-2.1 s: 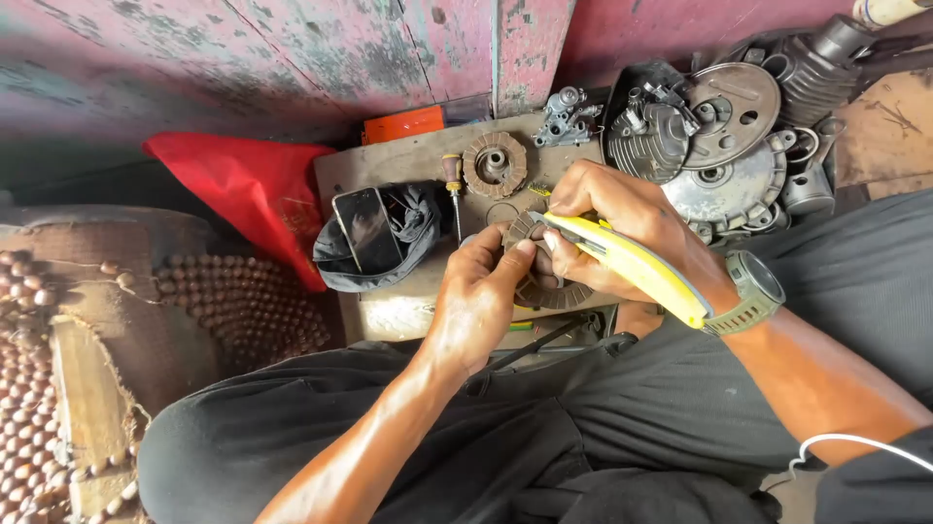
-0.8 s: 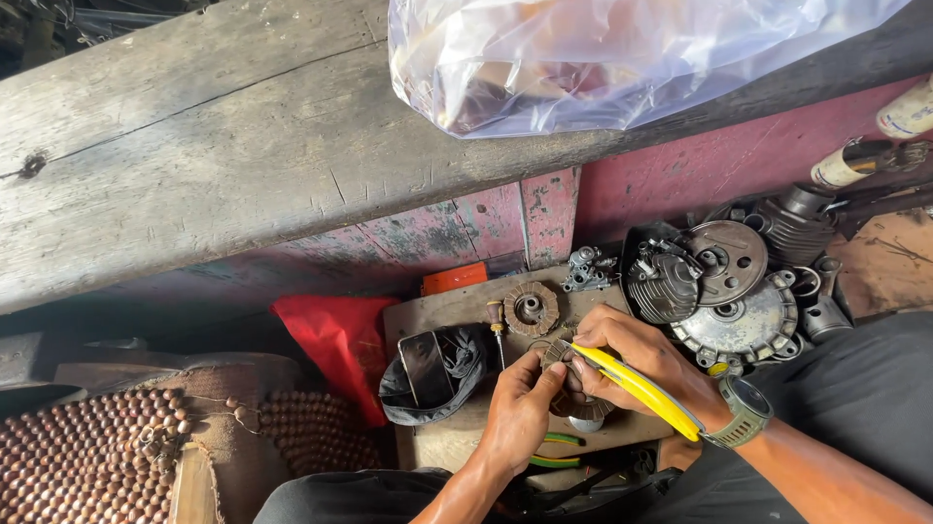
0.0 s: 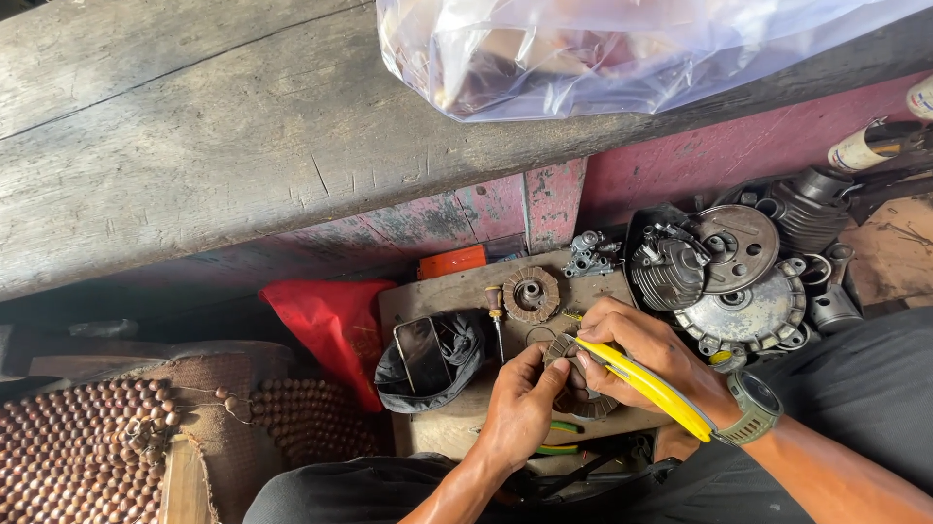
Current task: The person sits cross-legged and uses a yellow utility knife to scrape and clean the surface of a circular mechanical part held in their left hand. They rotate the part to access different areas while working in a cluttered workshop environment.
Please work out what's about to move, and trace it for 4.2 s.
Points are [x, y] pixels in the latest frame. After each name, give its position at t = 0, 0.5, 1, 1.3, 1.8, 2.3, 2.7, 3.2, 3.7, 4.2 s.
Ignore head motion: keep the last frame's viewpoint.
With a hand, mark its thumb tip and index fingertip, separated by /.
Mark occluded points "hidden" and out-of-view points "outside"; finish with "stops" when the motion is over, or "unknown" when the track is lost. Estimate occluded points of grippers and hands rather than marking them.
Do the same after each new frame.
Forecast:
right hand: [580, 355]/[589, 343] [582, 357]/[594, 345] [583, 354]/[595, 345] [584, 366]/[598, 356] [589, 362]/[599, 356] [587, 358]/[606, 352] [582, 361]/[598, 352] [584, 364]/[599, 353] [580, 369]/[595, 356] [580, 371]/[593, 358]

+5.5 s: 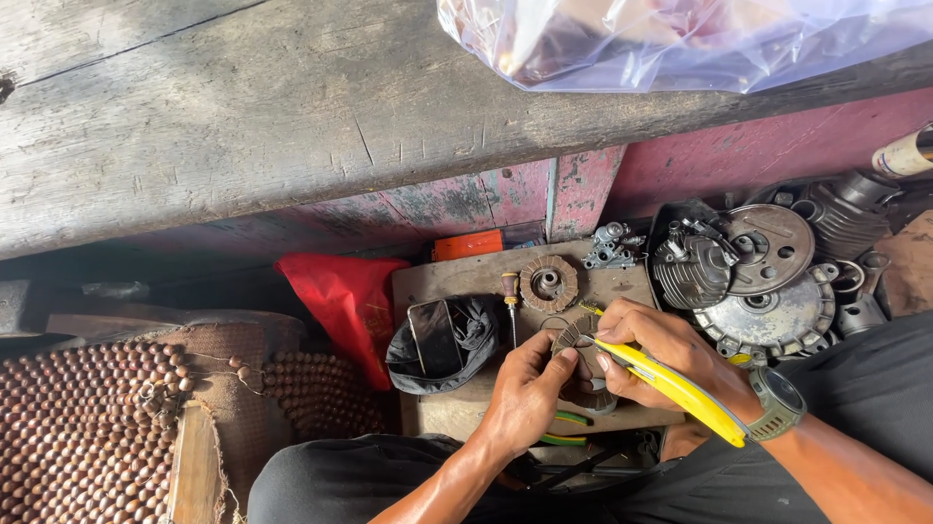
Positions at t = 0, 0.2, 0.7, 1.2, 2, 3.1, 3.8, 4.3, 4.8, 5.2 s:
yellow utility knife: [672, 386] [670, 386] [680, 399] [684, 408] [676, 380] [677, 389] [688, 383] [686, 379] stops
ring-shaped clutch friction plate: [592, 364] [594, 368] [602, 376] [603, 378] [595, 384] [596, 378] [605, 368] stops
left hand: [572, 350]/[582, 366] [574, 354]/[587, 361] [582, 362]/[593, 375] [582, 362]/[601, 357] [578, 342]/[592, 368] [569, 335]/[564, 377] [572, 335]/[583, 375] [580, 345]/[596, 349] [579, 344]/[594, 364] [585, 348]/[596, 343]
right hand: [602, 357]/[613, 342] [602, 359]/[610, 342] [610, 367]/[621, 351] [613, 371]/[621, 355] [617, 342]/[607, 319] [616, 349]/[610, 334] [624, 343]/[627, 336] [623, 340]/[622, 332] [625, 334]/[623, 327] [620, 337]/[618, 326]

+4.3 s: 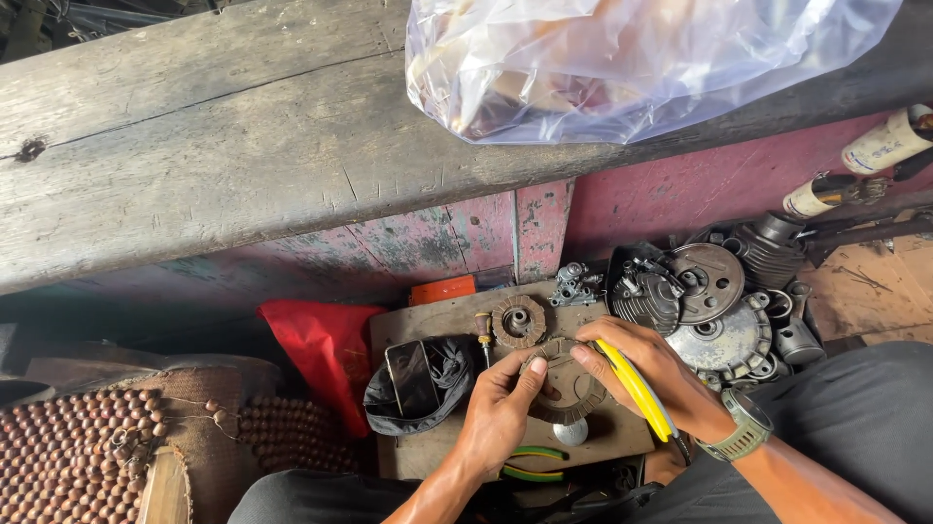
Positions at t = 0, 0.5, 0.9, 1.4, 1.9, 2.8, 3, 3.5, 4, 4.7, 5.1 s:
yellow utility knife: [634, 386] [634, 385] [631, 386] [628, 388] [626, 392] [629, 389] [629, 392] [626, 394] [633, 389] [656, 394] [651, 385]
left hand: [542, 362]/[558, 367] [541, 360]/[556, 380] [546, 364]/[557, 362] [541, 357]/[555, 368] [560, 371]/[566, 359] [549, 367]/[568, 357] [558, 375]/[567, 362] [552, 368]/[559, 362] [550, 374]/[558, 360] [545, 370]/[557, 346] [549, 371]/[555, 348]
right hand: [578, 354]/[578, 349] [580, 350]/[579, 346] [577, 353]/[575, 344] [576, 352]/[576, 341] [577, 355]/[573, 345] [577, 352]/[578, 341] [579, 355]/[577, 342] [577, 358]/[576, 345] [583, 350]/[583, 336] [606, 360]/[592, 332] [602, 354]/[601, 328]

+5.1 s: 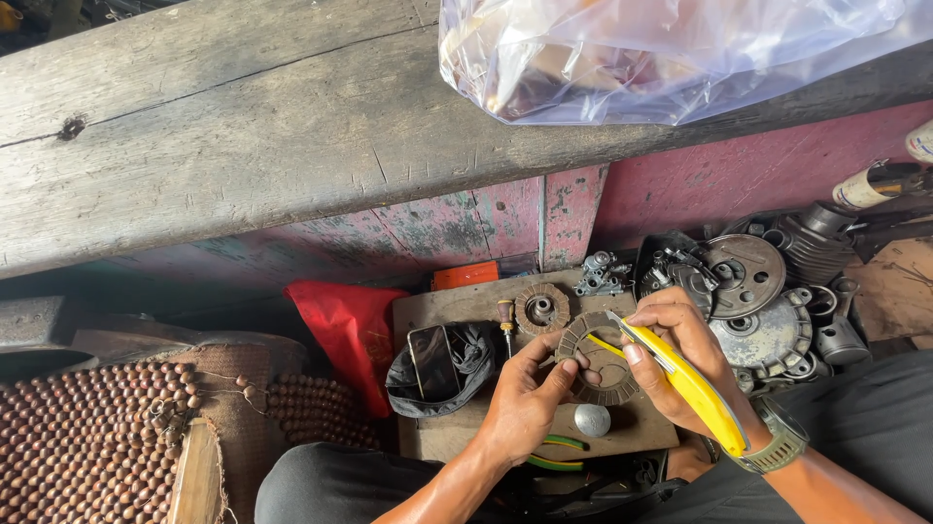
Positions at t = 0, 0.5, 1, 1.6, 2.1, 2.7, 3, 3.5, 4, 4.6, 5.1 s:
yellow utility knife: [685, 381] [689, 383] [685, 357] [683, 368] [702, 363] [694, 372] stops
ring-shaped clutch friction plate: [602, 358] [607, 360] [617, 362] [615, 370] [623, 359] [615, 370] [614, 376] stops
left hand: [576, 362]/[583, 339] [574, 360]/[576, 331] [586, 374]/[580, 349] [594, 369]/[606, 372] [568, 338]/[583, 349] [598, 371]/[591, 337] [592, 363]/[594, 352] [583, 363]/[602, 361] [576, 356]/[598, 366] [589, 360]/[601, 368] [582, 359]/[606, 367]
right hand: [634, 347]/[634, 321] [634, 350]/[638, 327] [637, 323]/[640, 296] [629, 329]/[624, 317] [639, 314]/[635, 303] [633, 324]/[628, 311] [627, 330]/[624, 318] stops

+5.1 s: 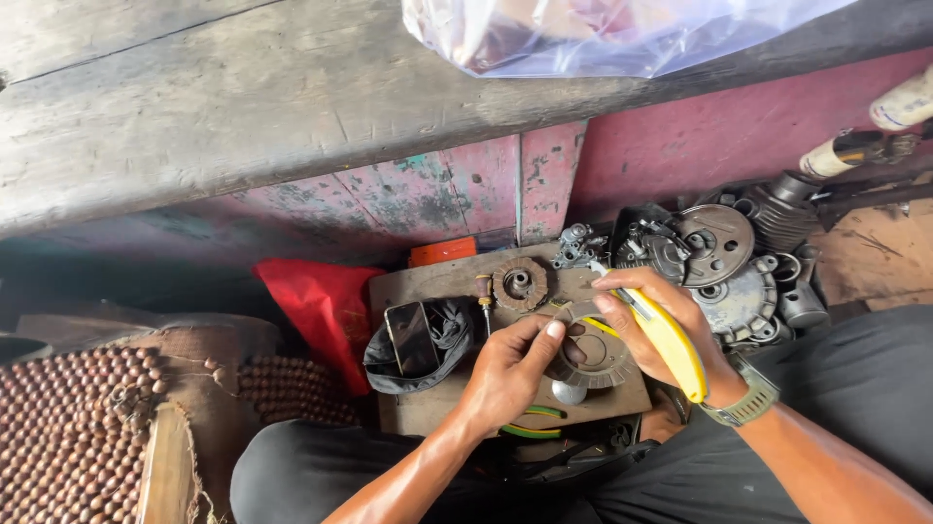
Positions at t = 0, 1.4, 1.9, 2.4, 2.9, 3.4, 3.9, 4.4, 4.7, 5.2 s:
yellow utility knife: [665, 338] [665, 336] [668, 330] [675, 328] stops
ring-shaped clutch friction plate: [589, 345] [592, 343] [596, 337] [597, 333] stops
left hand: [559, 327]/[582, 334] [567, 332]/[580, 335] [559, 326]/[567, 325] [527, 331]/[447, 270] [523, 332]/[474, 250] [526, 328]/[504, 249] [565, 342]/[572, 336] [565, 343]/[574, 331] [566, 342]/[577, 334] [565, 342]/[573, 340]
right hand: [604, 303]/[599, 289] [603, 302]/[599, 287] [608, 294]/[601, 280] [614, 290]/[610, 276] [614, 291]/[607, 275] [614, 284]/[608, 266] stops

